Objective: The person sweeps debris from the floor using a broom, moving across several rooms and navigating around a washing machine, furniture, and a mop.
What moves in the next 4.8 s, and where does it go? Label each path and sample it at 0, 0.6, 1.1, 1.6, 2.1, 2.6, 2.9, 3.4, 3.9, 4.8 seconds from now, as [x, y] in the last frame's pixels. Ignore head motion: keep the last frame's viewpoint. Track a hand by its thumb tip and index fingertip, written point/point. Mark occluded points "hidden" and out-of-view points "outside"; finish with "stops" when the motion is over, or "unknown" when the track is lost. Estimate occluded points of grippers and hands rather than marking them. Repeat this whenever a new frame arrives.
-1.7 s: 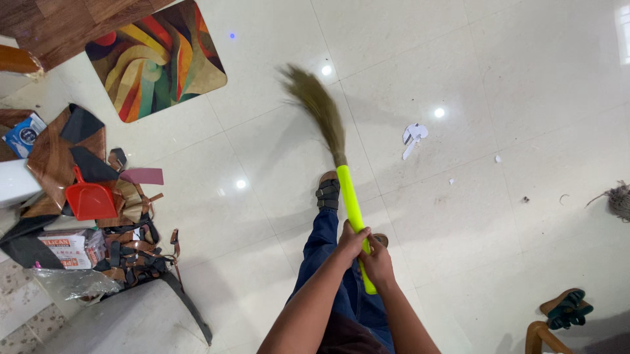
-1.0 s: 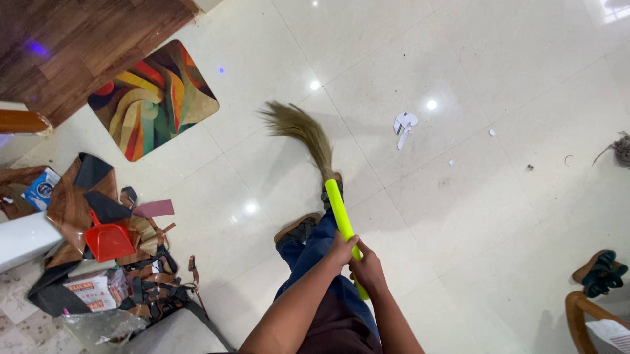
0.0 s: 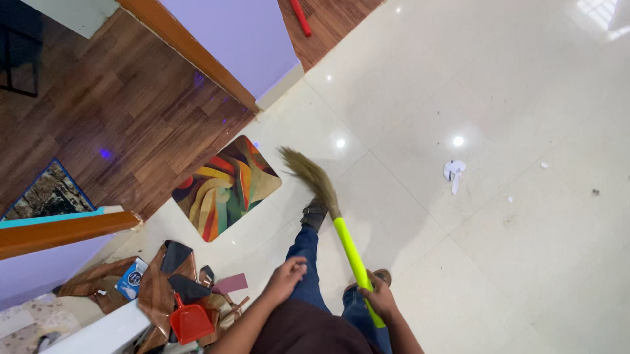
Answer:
grass broom with neon green handle: [340, 223] [294, 180] [312, 145] [323, 148] [311, 189] [340, 151] [330, 211] [372, 178] [409, 204] [520, 266]
left hand: [305, 270]/[304, 262] [226, 237]/[228, 231] [221, 214]/[223, 207] [233, 208]/[235, 199] [234, 233]/[235, 227] [226, 233]/[229, 226] [229, 229]/[233, 222] [233, 218]/[236, 211] [275, 202]/[277, 197] [345, 221]/[343, 213]
right hand: [357, 290]/[367, 267] [316, 242]/[323, 217] [307, 215]/[322, 199] [316, 203]/[330, 190] [318, 248]/[331, 228] [331, 226]/[347, 210] [337, 279]/[350, 258] [347, 257]/[371, 242] [382, 275]/[397, 272] [464, 287]/[483, 293]

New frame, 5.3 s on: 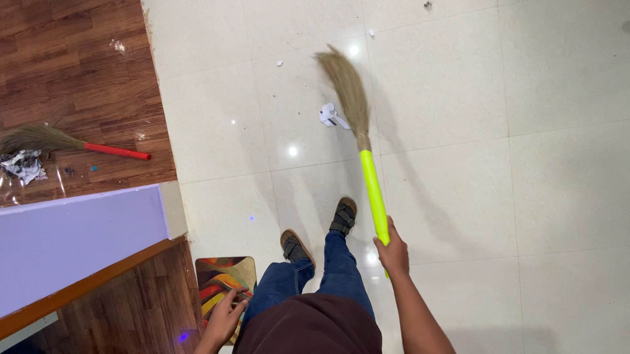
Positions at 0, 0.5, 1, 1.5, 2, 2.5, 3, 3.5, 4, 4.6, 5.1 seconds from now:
grass broom with neon green handle: [366, 157] [379, 208] [335, 172] [393, 273] [293, 205] [294, 243] [266, 203] [343, 215] [429, 164] [464, 94] [484, 29]
large torn white paper scrap: [331, 116] [331, 116] [267, 113] [269, 116] [269, 116] [269, 116] [189, 138] [228, 113] stops
left hand: [246, 299]/[247, 289] [247, 310]/[247, 301] [241, 309]/[242, 298] [219, 292]/[221, 282] [185, 301]/[188, 291] [187, 313]/[190, 304] [202, 308]/[204, 297] [252, 276]/[253, 267] [330, 229]/[329, 220] [375, 152]/[371, 149] [524, 99]/[508, 106]
right hand: [375, 239]/[390, 215] [375, 277]/[392, 257] [357, 250]/[369, 223] [364, 335]/[390, 319] [297, 269]/[314, 246] [303, 318]/[319, 292] [287, 282]/[302, 253] [370, 274]/[378, 246] [465, 258]/[478, 227] [497, 160]/[502, 141] [543, 103]/[543, 80]

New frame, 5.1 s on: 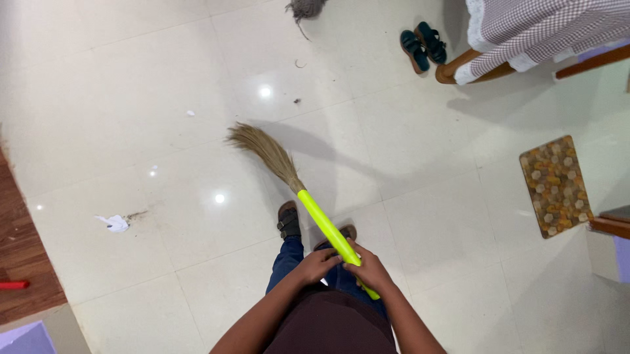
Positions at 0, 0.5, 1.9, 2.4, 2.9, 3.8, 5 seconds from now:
grass broom with neon green handle: [304, 196] [511, 164] [558, 176] [491, 169] [515, 143] [407, 131] [445, 64]
small dark debris clump: [296, 100] [296, 100] [296, 100] [296, 100] [296, 100] [323, 88] outside
left hand: [338, 257]/[335, 250] [339, 229]/[333, 225] [471, 313]/[458, 310] [503, 259]/[488, 254] [565, 261]/[543, 254] [420, 253]/[411, 250] [387, 207]/[380, 205]
right hand: [346, 267]/[349, 238] [507, 236]/[518, 221] [585, 238]/[586, 215] [545, 201]/[525, 181] [576, 180]/[558, 157] [472, 170]/[459, 149] [508, 118]/[501, 94]

